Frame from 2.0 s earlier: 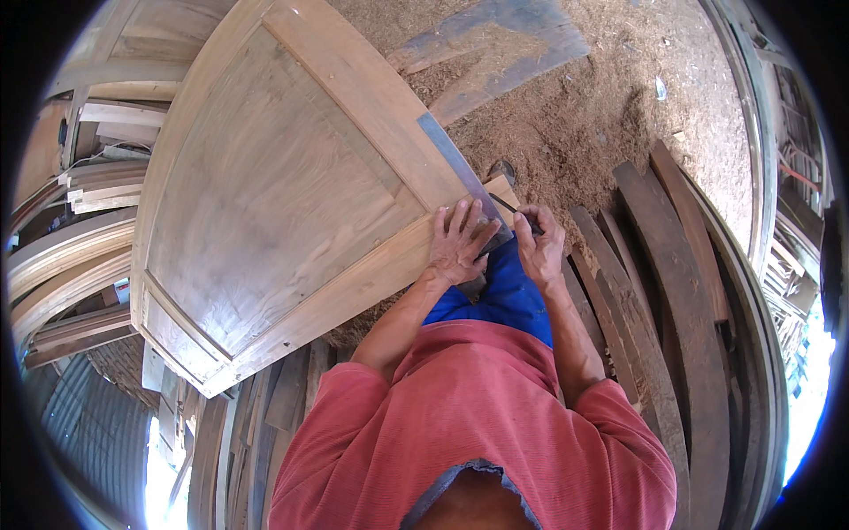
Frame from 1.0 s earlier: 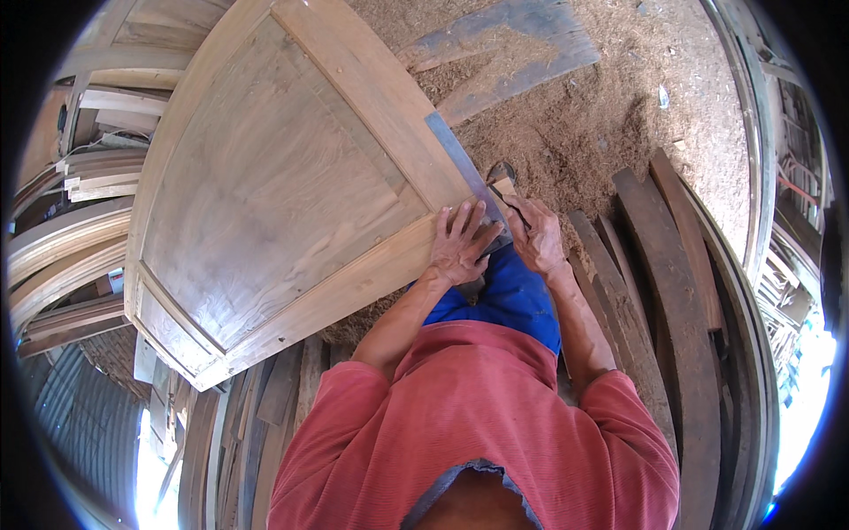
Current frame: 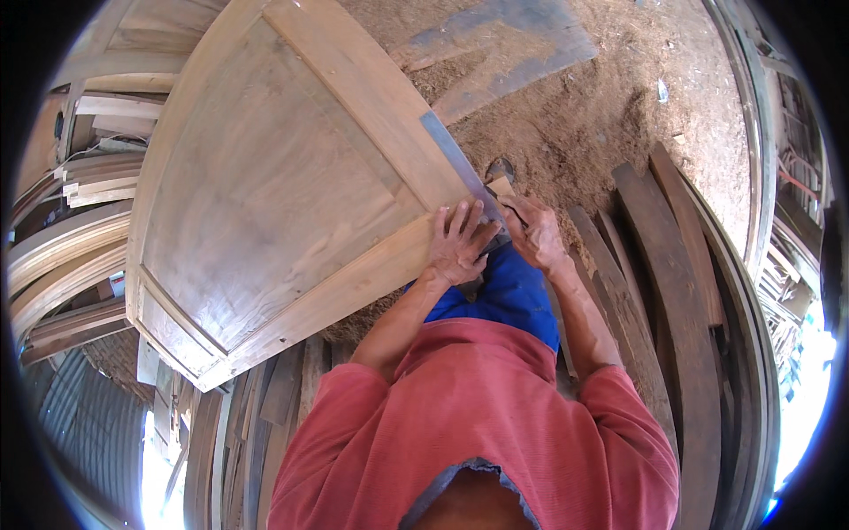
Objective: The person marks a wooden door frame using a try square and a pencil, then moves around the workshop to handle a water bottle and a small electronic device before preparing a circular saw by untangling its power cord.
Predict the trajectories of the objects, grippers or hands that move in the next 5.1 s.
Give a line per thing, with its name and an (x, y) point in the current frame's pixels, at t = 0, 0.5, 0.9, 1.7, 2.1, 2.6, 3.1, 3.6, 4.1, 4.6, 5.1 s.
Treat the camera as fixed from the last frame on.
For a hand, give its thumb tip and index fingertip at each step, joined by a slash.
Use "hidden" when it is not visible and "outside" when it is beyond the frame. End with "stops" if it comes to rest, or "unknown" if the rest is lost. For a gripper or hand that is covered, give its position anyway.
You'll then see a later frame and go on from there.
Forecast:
metal try square: (468, 174) (468, 173) (467, 175) (596, 203) (597, 173) (576, 146) (604, 124) (621, 112) (672, 92) (659, 32) outside
dark pencil: (513, 212) (513, 211) (546, 237) (587, 272) (618, 237) hidden hidden hidden hidden hidden hidden
right hand: (512, 210)/(508, 198) (515, 219)/(510, 207) (524, 247)/(525, 245) (603, 228)/(599, 235) (607, 189)/(606, 196) (597, 164)/(601, 170) (622, 143)/(625, 150) (634, 136)/(633, 140) (666, 116)/(669, 116) (667, 44)/(663, 48) outside

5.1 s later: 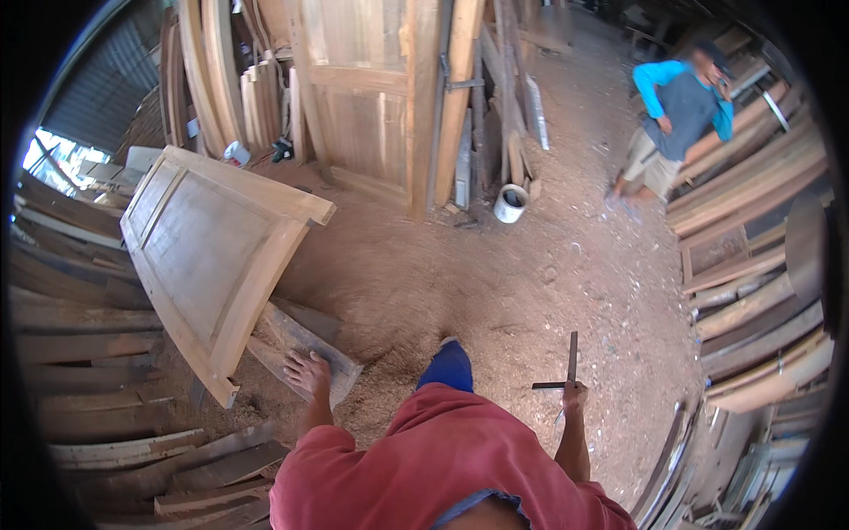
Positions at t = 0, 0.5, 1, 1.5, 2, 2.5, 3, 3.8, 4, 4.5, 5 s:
metal try square: (572, 366) (568, 293) (480, 210) (407, 181) (356, 167) (314, 170) (307, 164) (289, 148) (292, 138) (275, 136) (268, 125)
left hand: (314, 354)/(290, 352) (314, 356)/(291, 365) (315, 297)/(304, 311) (303, 266)/(313, 264) (309, 262)/(323, 272) (312, 261)/(327, 273) (251, 199)/(236, 205) (255, 200)/(241, 213) (250, 207)/(243, 223) (199, 185)/(192, 196) (203, 181)/(193, 197)
right hand: (568, 382)/(567, 389) (572, 309)/(572, 318) (494, 214)/(498, 218) (418, 168)/(420, 170) (358, 150)/(361, 153) (313, 152)/(318, 154) (301, 150)/(306, 153) (284, 136)/(288, 138) (287, 128)/(291, 130) (270, 127)/(273, 130) (261, 117)/(264, 119)

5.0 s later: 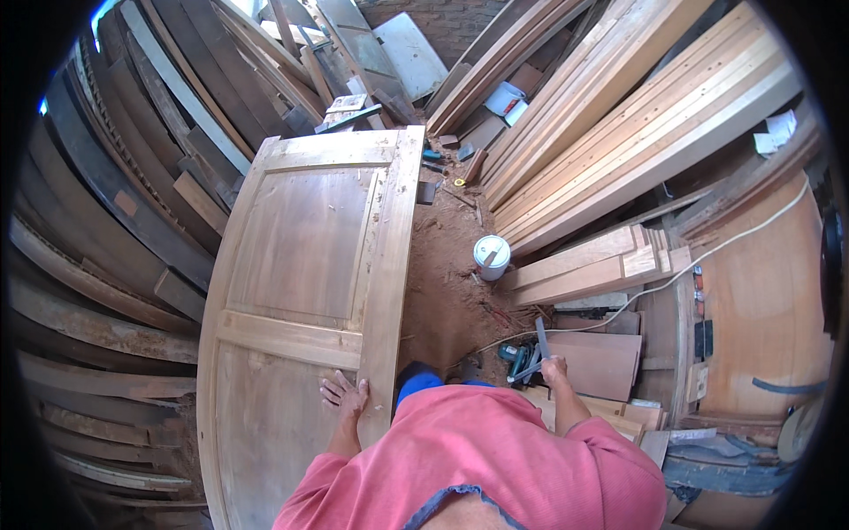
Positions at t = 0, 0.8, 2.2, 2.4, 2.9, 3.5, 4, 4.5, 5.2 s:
metal try square: (543, 344) (546, 257) (462, 161) (465, 152) (456, 145) stops
left hand: (365, 383)/(335, 375) (371, 392)/(337, 384) (393, 159)/(368, 149) (395, 160)/(369, 148) (395, 158)/(370, 146) (395, 155)/(370, 147) (389, 181)/(376, 168) (409, 168)/(409, 170) (435, 167)/(433, 171)
right hand: (544, 360)/(544, 364) (542, 263)/(542, 268) (465, 149)/(468, 153) (465, 141)/(467, 144) (463, 170)/(465, 172) (461, 146)/(463, 149) (468, 188)/(468, 189) (432, 124)/(424, 124) (438, 165)/(439, 165)

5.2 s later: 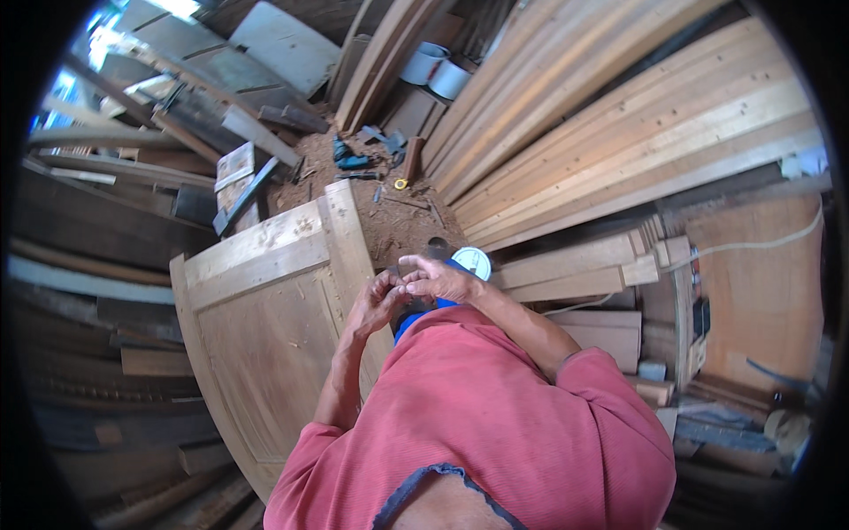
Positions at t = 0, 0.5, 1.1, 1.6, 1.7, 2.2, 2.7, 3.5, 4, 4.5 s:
small white lidded bucket with red label: (471, 264) (471, 264) (471, 264) (471, 264) (471, 264) (471, 264) (467, 269) (465, 257) (459, 245) (490, 262)
left hand: (403, 286)/(402, 289) (415, 283)/(415, 288) (391, 255)/(387, 256) (353, 260)/(330, 243) (352, 264)/(333, 245) (353, 253)/(331, 240) (352, 258)/(332, 244) (351, 267)/(336, 245) (345, 262)/(333, 243) (342, 256)/(329, 240)
right hand: (409, 288)/(401, 263) (418, 286)/(420, 259) (459, 288)/(458, 291) (502, 275)/(504, 282) (502, 277)/(504, 282) (487, 268)/(495, 265) (485, 263)/(493, 261) (472, 276)/(479, 280) (469, 263)/(478, 267) (484, 267)/(482, 278)

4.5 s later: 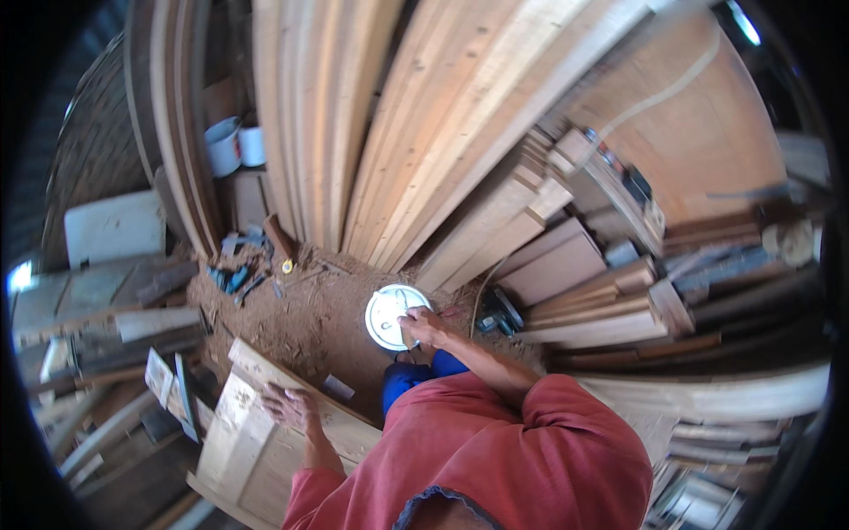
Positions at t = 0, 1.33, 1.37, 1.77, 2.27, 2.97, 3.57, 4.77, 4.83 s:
small white lidded bucket with red label: (398, 317) (574, 290) (583, 287) (606, 252) (557, 304) (547, 343) (542, 359) (560, 363) (557, 363)
left hand: (288, 390)/(268, 384) (409, 318)/(409, 319) (422, 318)/(422, 320) (393, 336)/(390, 334) (400, 343)/(398, 341) (397, 329)/(397, 326) (351, 314)/(344, 313) (471, 362)/(461, 365) (472, 362)/(462, 365)
right hand: (399, 318)/(406, 322) (574, 285)/(565, 297) (583, 281)/(575, 293) (600, 263)/(589, 275) (554, 301)/(546, 315) (542, 345)/(534, 351) (563, 368)/(557, 372) (557, 373)/(554, 371) (555, 372)/(552, 369)

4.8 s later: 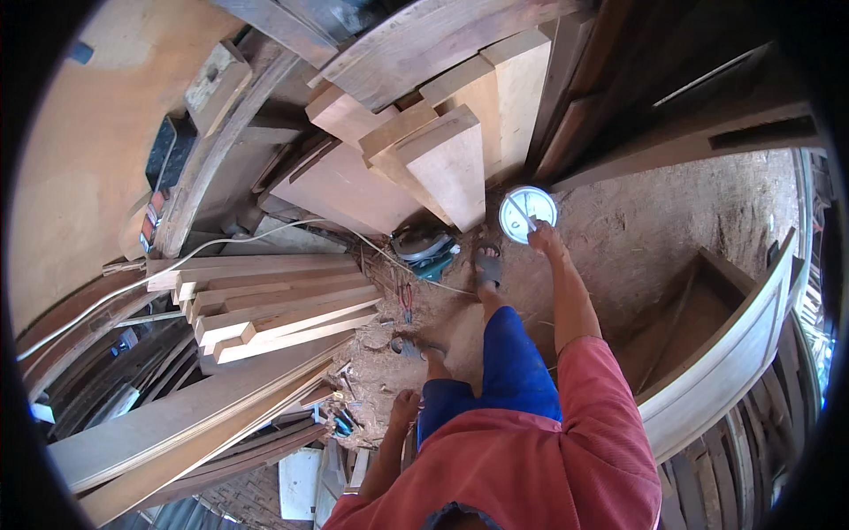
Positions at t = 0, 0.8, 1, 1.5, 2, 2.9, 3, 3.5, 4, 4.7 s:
left hand: (417, 392)/(419, 394) (389, 382)/(388, 379) (365, 396)/(366, 391) (348, 408)/(348, 403) (327, 437)/(332, 427) (316, 448)/(323, 449) (317, 447)/(323, 448) (322, 450)/(331, 450) (315, 453)/(324, 453) (302, 456)/(309, 455)
right hand: (533, 233)/(534, 223) (501, 301)/(501, 301) (471, 331)/(478, 327) (392, 360)/(408, 359) (319, 443)/(326, 442) (324, 466)/(313, 455) (323, 465)/(312, 454) (328, 464)/(319, 454) (327, 453)/(319, 444) (307, 449)/(295, 448)

